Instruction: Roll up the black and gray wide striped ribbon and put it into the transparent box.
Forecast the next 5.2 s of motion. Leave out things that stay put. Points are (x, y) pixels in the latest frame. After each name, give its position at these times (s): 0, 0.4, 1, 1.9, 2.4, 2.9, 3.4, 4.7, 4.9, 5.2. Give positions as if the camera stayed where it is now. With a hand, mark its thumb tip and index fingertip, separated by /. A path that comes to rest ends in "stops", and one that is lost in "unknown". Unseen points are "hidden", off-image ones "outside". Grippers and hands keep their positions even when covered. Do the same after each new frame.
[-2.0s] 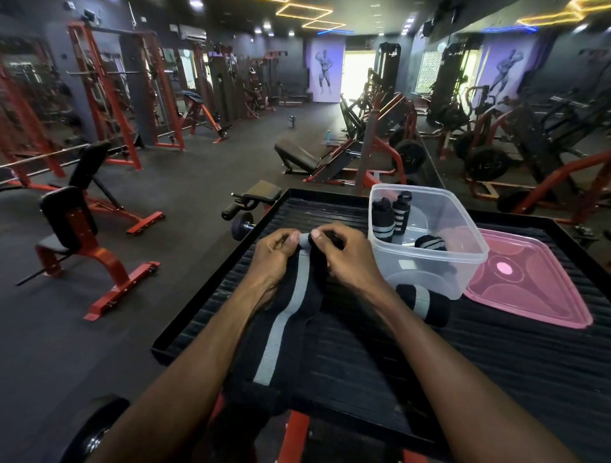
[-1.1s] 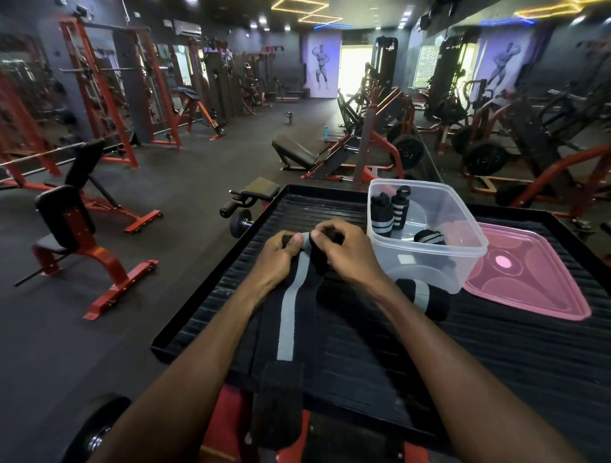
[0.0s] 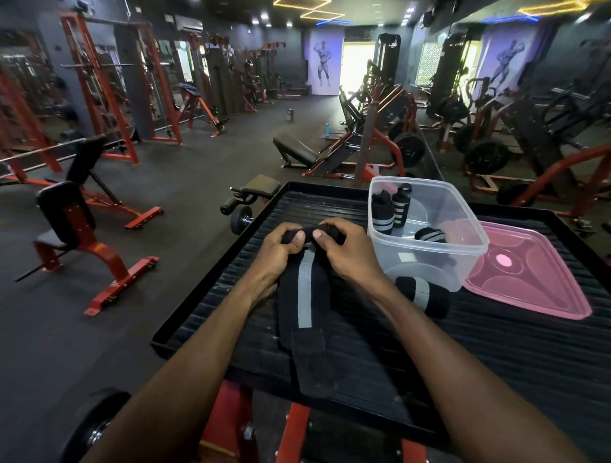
black wrap with wide gray stripe: (306, 267) (308, 263) (312, 261) (313, 255) (313, 244) (315, 235) (313, 240) stops

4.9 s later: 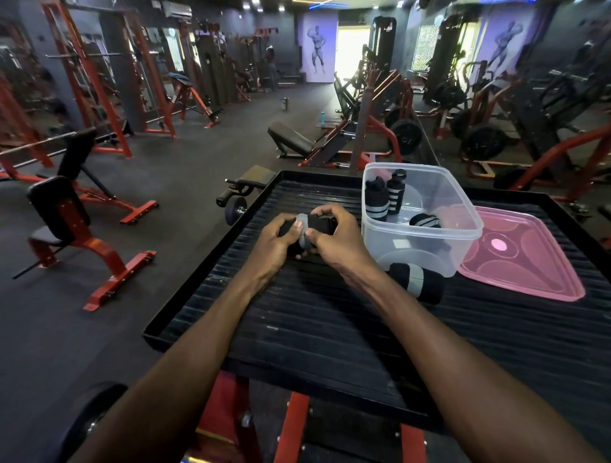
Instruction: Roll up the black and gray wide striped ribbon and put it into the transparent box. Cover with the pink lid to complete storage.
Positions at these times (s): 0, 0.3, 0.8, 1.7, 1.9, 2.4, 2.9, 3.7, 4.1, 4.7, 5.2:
black wrap with wide gray stripe: (305, 230) (304, 230) (311, 243) (323, 247) stops
black wrap with wide gray stripe: (416, 283) (416, 283) (416, 283) (416, 283) (416, 283) (416, 283) (416, 283) (416, 283) (416, 283) (417, 286) (399, 271)
black roll with two thin gray stripes: (425, 222) (425, 222) (425, 222) hidden hidden hidden (409, 221) (398, 203) (398, 200) (406, 195) (406, 195)
left hand: (303, 219)/(307, 222) (300, 220)/(305, 223) (302, 240)/(307, 239) (297, 235)/(298, 251) (298, 229)/(298, 247) (292, 225)/(298, 245) (290, 223)/(298, 240) (288, 223)/(295, 239) (290, 221)/(296, 239) (304, 215)/(305, 237) (311, 220)/(312, 237)
right hand: (305, 230)/(309, 215) (301, 226)/(308, 215) (307, 247)/(319, 222) (385, 196)/(389, 201) (397, 221)/(402, 210) (417, 223)/(418, 213) (414, 225)/(425, 221) (399, 209)/(391, 198) (405, 197)/(396, 179) (398, 284)/(388, 260) (396, 276)/(385, 266)

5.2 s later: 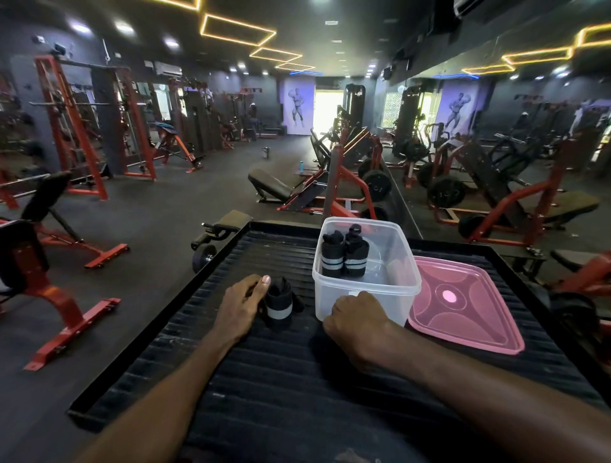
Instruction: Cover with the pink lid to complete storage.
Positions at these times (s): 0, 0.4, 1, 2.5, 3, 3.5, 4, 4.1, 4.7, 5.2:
black wrap with wide gray stripe: (279, 303) (280, 302) (280, 295) (330, 221) (362, 267) (355, 268) stops
black wrap with wide gray stripe: (348, 330) (330, 319) (341, 259) (331, 264) stops
pink plastic lid: (457, 302) (457, 302) (457, 302) (457, 302) (457, 302) (457, 302) (457, 302) (456, 297) (479, 231) (388, 206)
left hand: (267, 276)/(270, 293) (274, 283)/(275, 290) (291, 303)/(279, 289) (314, 240)/(300, 220) (318, 261)/(320, 249) (318, 261)/(321, 249) (316, 261)/(320, 249) (316, 262)/(320, 249) (316, 261)/(318, 250) (311, 244)/(318, 244)
right hand: (349, 333)/(339, 322) (331, 337)/(319, 307) (338, 270)/(339, 249) (323, 222)/(325, 216) (359, 271)/(358, 259) (374, 237)/(378, 242) (418, 326)/(415, 324) (409, 339)/(419, 329) (530, 184)/(552, 185) (447, 226)/(431, 228)

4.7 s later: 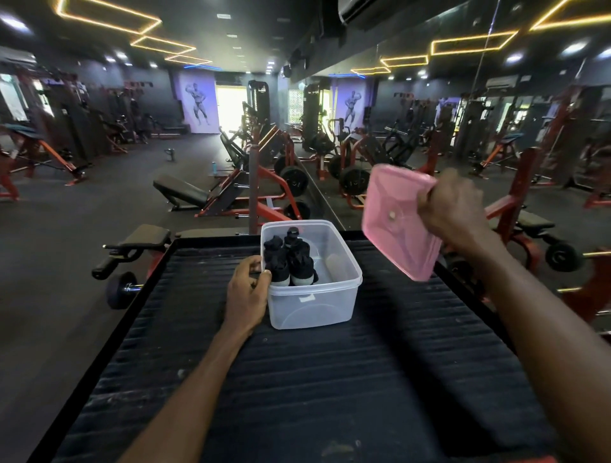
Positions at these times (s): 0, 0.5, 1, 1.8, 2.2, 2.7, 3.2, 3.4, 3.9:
pink plastic lid: (399, 221) (323, 208) (303, 238) (304, 249) stops
left hand: (264, 271)/(264, 259) (259, 257)/(263, 254) (265, 260)/(268, 254) (267, 274)/(266, 263) (267, 273)/(261, 261) (266, 269)/(265, 258) (293, 246)/(276, 243) (293, 250)/(275, 250) (289, 246)/(277, 235)
right hand: (433, 181)/(446, 180) (378, 221)/(365, 224) (352, 248)/(347, 258) (349, 258)/(356, 257) (344, 258)/(354, 251) (322, 259)/(329, 253) (305, 248)/(316, 235) (303, 251)/(313, 241) (314, 238)/(319, 230)

